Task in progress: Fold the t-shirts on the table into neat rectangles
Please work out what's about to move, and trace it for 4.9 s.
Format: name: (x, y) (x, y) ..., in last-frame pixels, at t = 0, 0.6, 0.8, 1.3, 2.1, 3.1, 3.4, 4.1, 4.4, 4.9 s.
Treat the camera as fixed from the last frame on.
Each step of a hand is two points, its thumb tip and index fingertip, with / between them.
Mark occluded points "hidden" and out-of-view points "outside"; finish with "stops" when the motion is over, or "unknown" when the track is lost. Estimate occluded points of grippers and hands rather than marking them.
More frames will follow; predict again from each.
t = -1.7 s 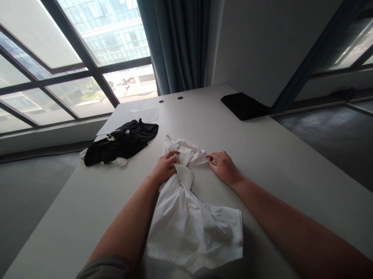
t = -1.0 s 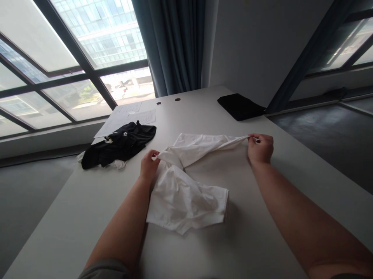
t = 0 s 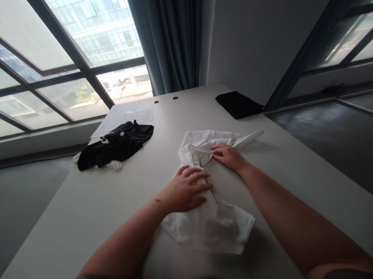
white t-shirt: (205, 182) (210, 177) (213, 174) (203, 163) (214, 165) (211, 159) (210, 161) (207, 158) (205, 158) (186, 161)
left hand: (204, 199)/(212, 188) (191, 206)/(190, 195) (193, 218)/(193, 211) (162, 166)/(160, 169) (171, 190)/(176, 177) (164, 168)/(162, 171) (150, 161)/(149, 165) (176, 182)/(180, 182) (165, 184)/(168, 184) (134, 172)/(137, 169)
right hand: (213, 156)/(210, 155) (230, 145)/(230, 147) (232, 145)/(232, 144) (206, 177)/(192, 162) (204, 168)/(210, 173) (198, 169)/(197, 164) (216, 146)/(217, 145) (201, 171)/(197, 165) (211, 162)/(206, 162) (204, 165)/(197, 161)

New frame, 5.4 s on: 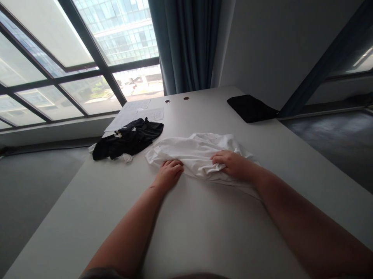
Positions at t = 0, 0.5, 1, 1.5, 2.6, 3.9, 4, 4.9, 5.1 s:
white t-shirt: (201, 157) (206, 160) (201, 159) (202, 164) (193, 162) (200, 191) (202, 193) (201, 197) (203, 197)
left hand: (181, 171)/(184, 172) (159, 165)/(160, 165) (209, 197)/(212, 187) (201, 202)/(198, 201) (201, 190)/(206, 190) (189, 189)/(188, 188) (191, 192)/(187, 196) (186, 171)/(189, 162) (183, 169)/(181, 159)
right hand: (220, 167)/(213, 167) (232, 147)/(227, 142) (220, 158)/(213, 149) (238, 144)/(235, 142) (227, 157)/(222, 152) (209, 170)/(204, 164) (209, 174)/(205, 171) (225, 149)/(229, 142) (226, 152)/(229, 147)

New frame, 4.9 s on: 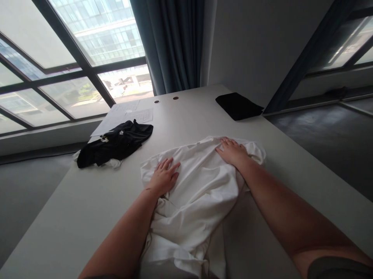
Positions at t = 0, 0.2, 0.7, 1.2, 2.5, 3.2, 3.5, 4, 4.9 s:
white t-shirt: (194, 198) (195, 198) (193, 202) (192, 201) (188, 190) (187, 192) (189, 189) (191, 184) (192, 181)
left hand: (176, 173)/(179, 164) (173, 171)/(171, 161) (174, 176)/(177, 175) (163, 164)/(168, 161) (169, 155)/(169, 147) (168, 154)/(167, 147) (169, 154)/(167, 147) (168, 154)/(167, 146) (174, 143)/(171, 137)
right hand: (215, 148)/(218, 140) (215, 151)/(219, 146) (203, 156)/(203, 156) (209, 154)/(204, 148) (222, 147)/(222, 141) (249, 151)/(247, 143) (225, 148)/(224, 143) (220, 133)/(221, 131) (223, 134)/(225, 128)

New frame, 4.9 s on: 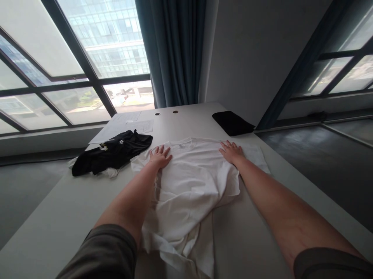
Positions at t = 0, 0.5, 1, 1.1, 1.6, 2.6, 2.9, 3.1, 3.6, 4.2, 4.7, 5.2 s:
white t-shirt: (188, 194) (183, 196) (178, 200) (181, 206) (192, 228) (190, 217) (191, 218) (192, 220) (193, 219) (193, 219) (195, 220) (195, 214)
left hand: (172, 155)/(169, 148) (161, 252)/(169, 230) (143, 258)/(150, 255) (141, 266)/(145, 266) (168, 242)/(171, 236) (136, 181)/(134, 175) (113, 191)/(113, 190) (123, 185)/(118, 176) (110, 178)/(103, 175) (116, 175)/(116, 168) (165, 170)/(161, 154) (168, 168)/(164, 159)
right hand: (219, 149)/(221, 143) (226, 200)/(220, 193) (225, 208)/(222, 207) (234, 209)/(233, 211) (255, 220)/(247, 220) (211, 190)/(207, 178) (214, 191)/(209, 178) (218, 193)/(212, 180) (219, 194)/(213, 181) (219, 193)/(213, 180) (218, 193)/(213, 180) (216, 191)/(211, 177)

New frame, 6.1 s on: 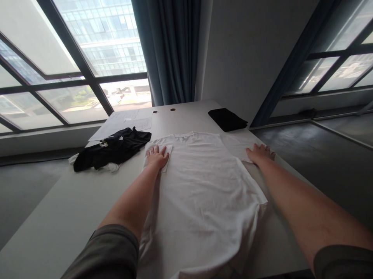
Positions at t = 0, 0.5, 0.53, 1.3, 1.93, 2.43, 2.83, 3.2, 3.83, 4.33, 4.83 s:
white t-shirt: (198, 197) (200, 196) (200, 196) (196, 196) (195, 196) (196, 193) (196, 191) (198, 189) (197, 188) (194, 190) (194, 193)

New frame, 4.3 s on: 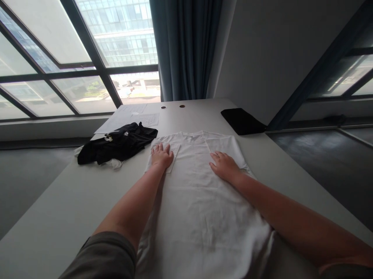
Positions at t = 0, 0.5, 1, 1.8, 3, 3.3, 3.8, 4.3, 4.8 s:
white t-shirt: (199, 197) (198, 201) (195, 203) (193, 204) (202, 198) (199, 199) stops
left hand: (171, 152)/(168, 145) (171, 152)/(168, 146) (172, 171)/(172, 162) (166, 174)/(169, 167) (210, 158)/(208, 150) (193, 162)/(191, 153) (163, 178)/(161, 167) stops
right hand: (211, 162)/(212, 155) (222, 170)/(220, 169) (225, 175)/(223, 173) (229, 175)/(223, 169) (255, 170)/(248, 170) (251, 172)/(243, 170) (208, 150)/(206, 149) (206, 144)/(206, 142) (225, 143)/(227, 137)

